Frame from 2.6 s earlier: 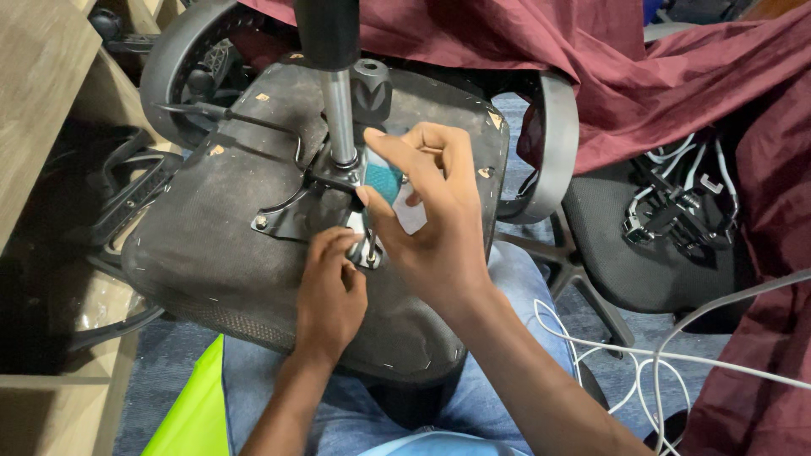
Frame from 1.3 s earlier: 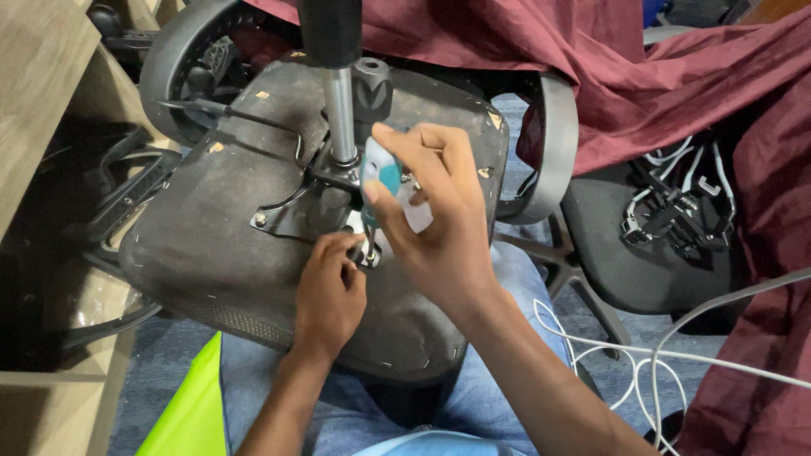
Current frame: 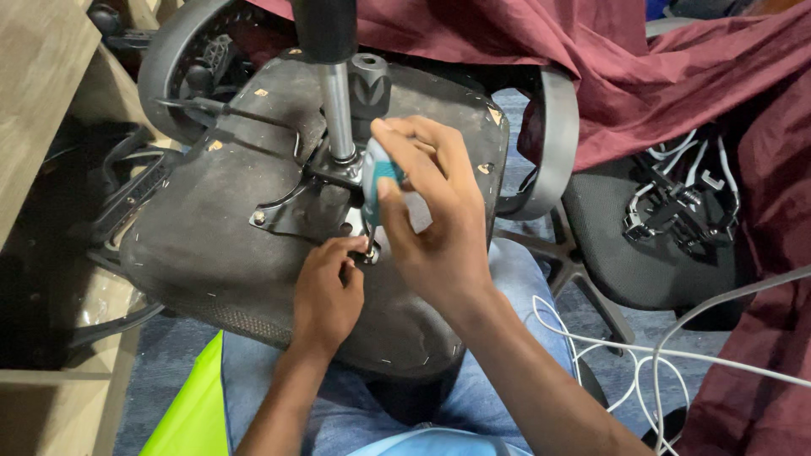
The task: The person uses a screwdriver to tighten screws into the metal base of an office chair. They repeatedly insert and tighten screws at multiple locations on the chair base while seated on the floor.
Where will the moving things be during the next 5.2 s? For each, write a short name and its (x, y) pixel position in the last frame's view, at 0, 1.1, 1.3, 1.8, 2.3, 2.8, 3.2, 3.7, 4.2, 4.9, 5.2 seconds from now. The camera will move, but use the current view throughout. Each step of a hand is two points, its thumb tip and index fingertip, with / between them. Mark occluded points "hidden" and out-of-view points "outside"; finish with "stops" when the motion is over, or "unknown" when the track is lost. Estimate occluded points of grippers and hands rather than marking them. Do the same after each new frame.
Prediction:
left hand: (353, 262)/(365, 241) (353, 256)/(355, 223) (381, 257)/(354, 208) (391, 241)/(361, 186) (377, 224)/(367, 167) (384, 224)/(355, 152) (374, 223)/(350, 159) (382, 211)/(357, 166) (374, 224)/(361, 170) (375, 224)/(363, 168) (384, 217)/(382, 174)
right hand: (383, 189)/(375, 129) (375, 200)/(368, 137) (361, 203)/(368, 147) (363, 193)/(368, 136) (369, 198)/(366, 136) (365, 201)/(376, 130) (356, 212)/(360, 136) (350, 206)/(339, 135) (355, 210)/(350, 142) (384, 212)/(357, 148) (365, 222)/(345, 158)

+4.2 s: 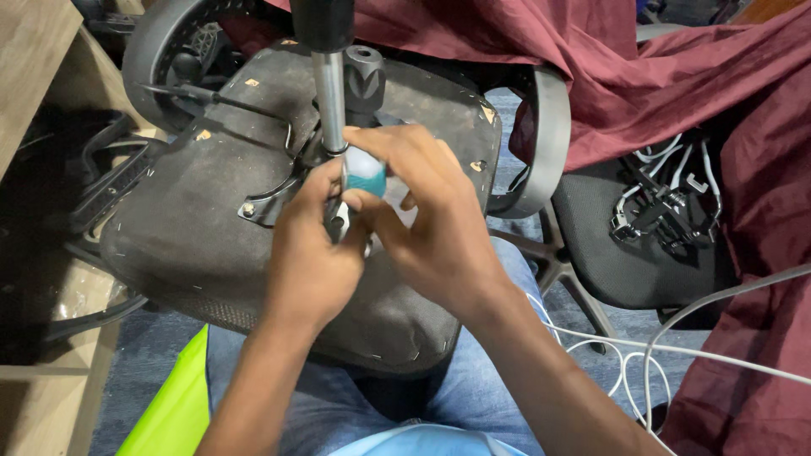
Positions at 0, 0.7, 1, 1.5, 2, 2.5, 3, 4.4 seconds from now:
teal and white screwdriver: (365, 185) (366, 188) (367, 189) (373, 192) (371, 193) (379, 183) (383, 186) (387, 164)
small metal screw: hidden (360, 249) hidden hidden hidden (374, 241) (371, 245) (383, 238)
left hand: (370, 218)/(357, 163) (371, 218)/(358, 161) (381, 211)/(379, 167) (378, 240)/(364, 224) (368, 247)/(364, 238) (364, 248)/(361, 231) (338, 259)/(344, 231) (336, 245)/(344, 228)
right hand: (352, 203)/(348, 133) (382, 205)/(356, 139) (362, 215)/(343, 149) (373, 180)/(373, 120) (369, 171)/(362, 118) (357, 185)/(361, 139) (399, 167)/(394, 117) (364, 172)/(381, 120)

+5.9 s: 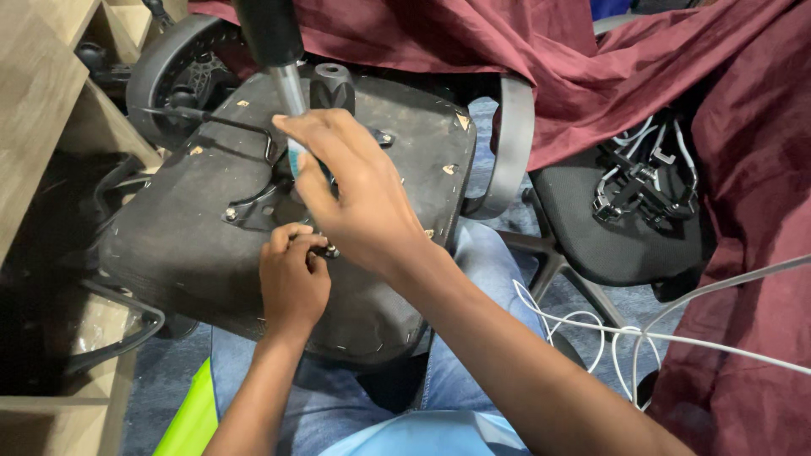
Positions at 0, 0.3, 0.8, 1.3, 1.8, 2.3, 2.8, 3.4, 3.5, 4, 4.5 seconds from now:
teal and white screwdriver: (299, 167) (296, 164) (308, 182) (301, 173) (300, 181) (299, 183) (297, 180) (291, 178) (303, 192) (316, 165) (424, 252)
left hand: (313, 255)/(323, 243) (314, 257)/(321, 246) (313, 258)/(322, 244) (315, 267)/(322, 248) (322, 264)/(321, 251) (320, 267)/(321, 249) (322, 267)/(319, 250) (331, 269)/(320, 246) (331, 270)/(324, 251) (336, 263)/(330, 252) (337, 255)/(327, 248)
right hand: (298, 162)/(275, 117) (296, 157)/(277, 119) (285, 179)/(285, 145) (286, 173)/(275, 132) (282, 173)/(265, 135) (281, 188)/(275, 143) (287, 184)/(276, 139) (286, 184)/(272, 144) (282, 200)/(277, 157) (337, 169)/(318, 126) (421, 163)/(410, 153)

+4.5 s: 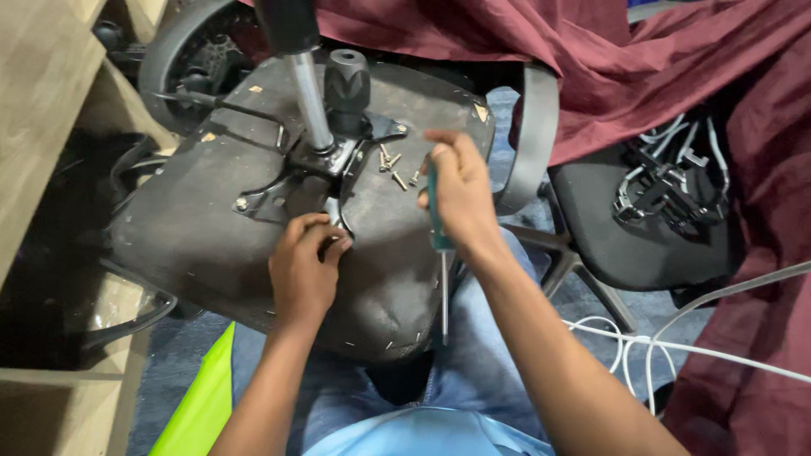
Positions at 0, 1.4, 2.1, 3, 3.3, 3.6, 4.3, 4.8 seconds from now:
teal and white screwdriver: (441, 241) (420, 274) hidden (381, 203) stops
left hand: (349, 241)/(339, 234) (343, 239)/(332, 230) (296, 226)/(291, 225) (294, 228)/(302, 234) stops
right hand: (439, 147)/(427, 137) (401, 199)/(397, 201) (335, 219)/(337, 204) (335, 250)/(327, 239) (334, 247)/(328, 236) (326, 251)/(315, 239) (336, 250)/(314, 238) (329, 245)/(322, 227)

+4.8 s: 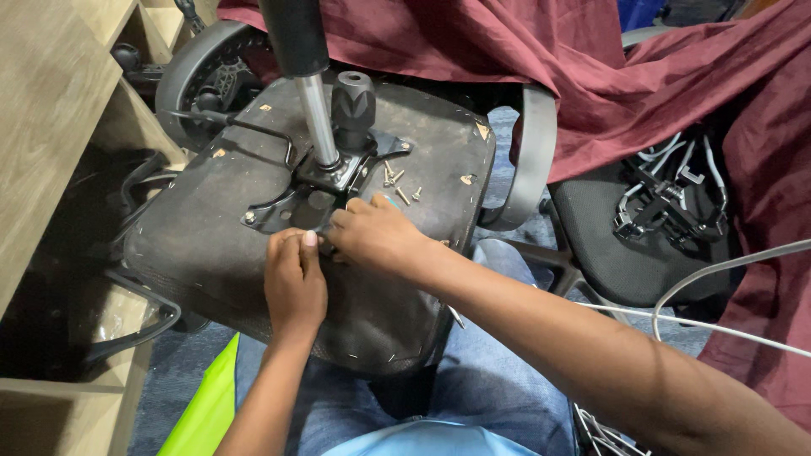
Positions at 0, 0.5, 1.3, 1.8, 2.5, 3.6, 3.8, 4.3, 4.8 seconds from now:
right hand: (343, 257)/(337, 240) (349, 258)/(329, 246) (352, 268)/(328, 245) (349, 264)/(337, 252) (345, 264)/(324, 249) (351, 267)/(325, 255) (343, 260)/(335, 242) (343, 256)/(331, 243) (352, 266)/(324, 248)

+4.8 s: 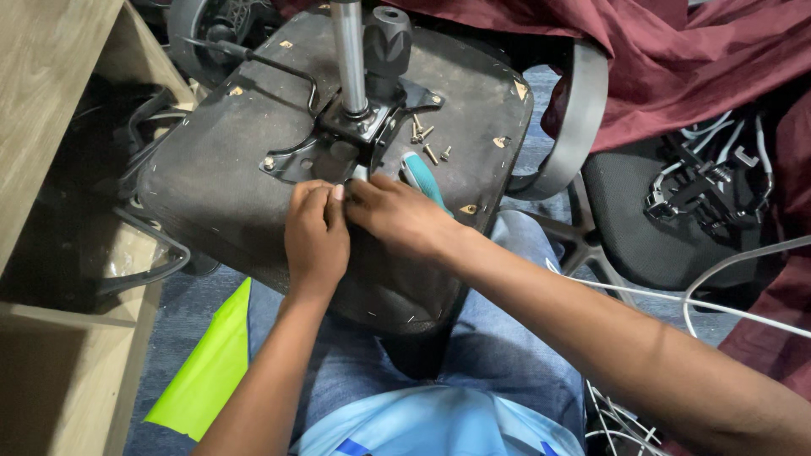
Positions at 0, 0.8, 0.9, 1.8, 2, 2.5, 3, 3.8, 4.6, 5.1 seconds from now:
small metal screw: hidden hidden hidden hidden hidden hidden (355, 204) (376, 205) (372, 192) (391, 188)
left hand: (340, 188)/(336, 194) (341, 188)/(336, 194) (340, 191)/(336, 196) (338, 189)/(338, 195) (337, 187)/(338, 197) (337, 187)/(337, 195) (338, 189)/(339, 197) (377, 211)/(363, 206) (368, 192)/(355, 189) (406, 186)/(395, 184)
right hand: (376, 228)/(348, 207) (373, 217)/(350, 196) (373, 222)/(349, 195) (370, 217)/(347, 194) (368, 221)/(342, 201) (362, 215)/(345, 195) (359, 212)/(364, 196) (395, 201)/(386, 185) (396, 215)/(384, 201) (403, 184)/(403, 175)

